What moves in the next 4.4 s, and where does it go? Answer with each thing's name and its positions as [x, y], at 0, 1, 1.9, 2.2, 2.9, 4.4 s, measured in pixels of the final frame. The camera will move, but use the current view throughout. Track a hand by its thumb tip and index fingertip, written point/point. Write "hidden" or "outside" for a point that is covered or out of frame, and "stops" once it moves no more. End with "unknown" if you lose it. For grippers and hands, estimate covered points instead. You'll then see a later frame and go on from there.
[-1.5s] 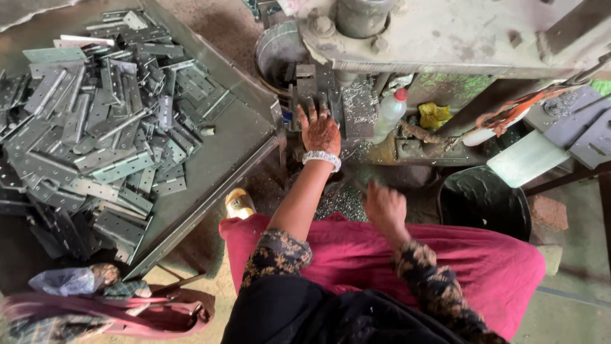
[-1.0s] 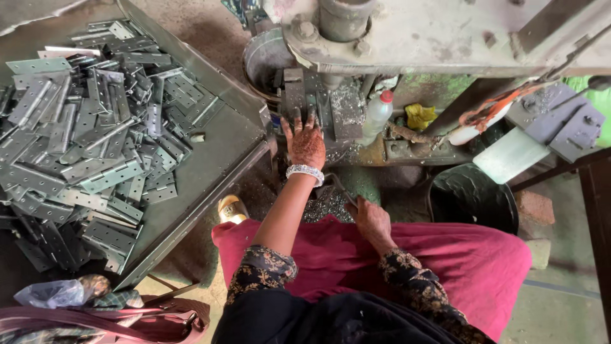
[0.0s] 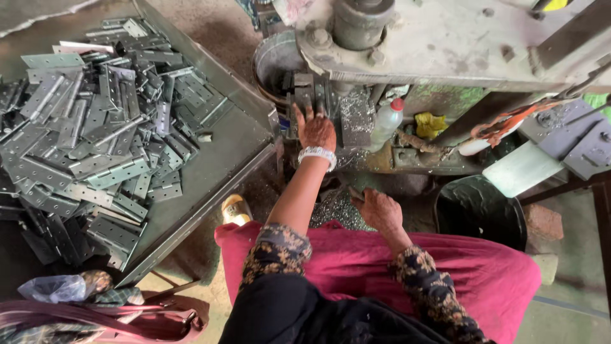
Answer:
bent metal lever handle: [351, 191] [345, 163] [339, 156] [341, 167] [347, 190] [344, 195]
steel hinge: hidden [230, 113] [311, 175] [327, 131] [320, 103] [321, 94]
left hand: [326, 128]/[323, 124] [232, 121]/[230, 122] [309, 190]/[295, 177] [315, 140]/[320, 131] [334, 141]/[321, 129] [323, 123]/[320, 114]
right hand: [349, 207]/[365, 205] [357, 173]/[376, 168] [319, 189]/[321, 186] [332, 150]/[344, 136] [360, 205]/[366, 198] [352, 216]/[362, 210]

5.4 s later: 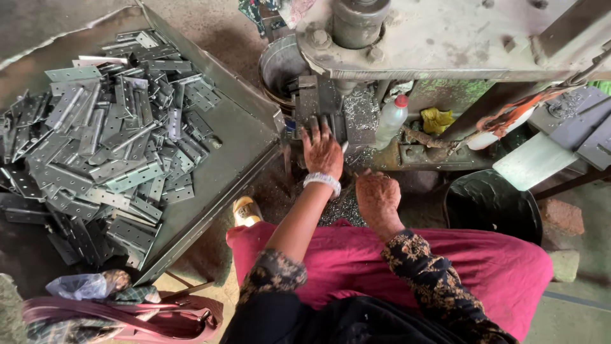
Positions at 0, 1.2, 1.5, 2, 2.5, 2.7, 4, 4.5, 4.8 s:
bent metal lever handle: [351, 173] [351, 192] [355, 196] [348, 163] [350, 162] [348, 166] [355, 193] stops
steel hinge: [329, 124] [324, 101] [325, 94] [329, 98] [329, 98] [329, 98] hidden hidden hidden
steel hinge: hidden hidden hidden hidden [168, 125] [179, 141] [326, 105] [327, 99] [326, 93]
left hand: [344, 147]/[328, 138] [332, 127]/[328, 115] [334, 120]/[331, 110] [234, 151]/[220, 139] [180, 129]/[175, 120] [191, 152]/[189, 145] [338, 135]/[331, 124] [336, 129]/[332, 117] [333, 121]/[331, 111]
right hand: [368, 188]/[370, 179] [359, 206]/[369, 199] [361, 208]/[371, 204] [362, 169]/[375, 161] [365, 163]/[376, 161] [360, 173]/[373, 169] [366, 204]/[375, 200] [365, 206]/[375, 202] [364, 212]/[376, 208]

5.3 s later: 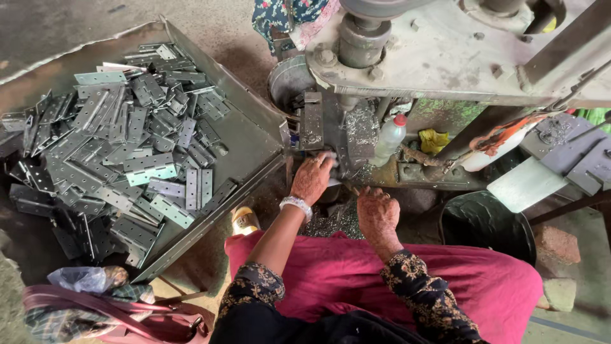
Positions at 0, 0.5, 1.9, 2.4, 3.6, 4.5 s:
bent metal lever handle: [349, 186] [350, 186] [357, 207] [355, 207] [350, 187] [357, 202]
steel hinge: [329, 161] [332, 145] [331, 121] [331, 118] stops
steel hinge: [199, 188] [199, 188] [199, 188] [199, 188] [194, 184] [333, 144]
left hand: [333, 163]/[339, 155] [342, 164]/[331, 149] [339, 152]/[335, 148] [338, 142]/[335, 135] [227, 179]/[217, 174] [345, 154]/[335, 143]
right hand: [369, 203]/[371, 188] [367, 198]/[371, 192] [359, 217]/[373, 218] [359, 220]/[373, 220] [361, 196]/[377, 189] [365, 218]/[376, 210]

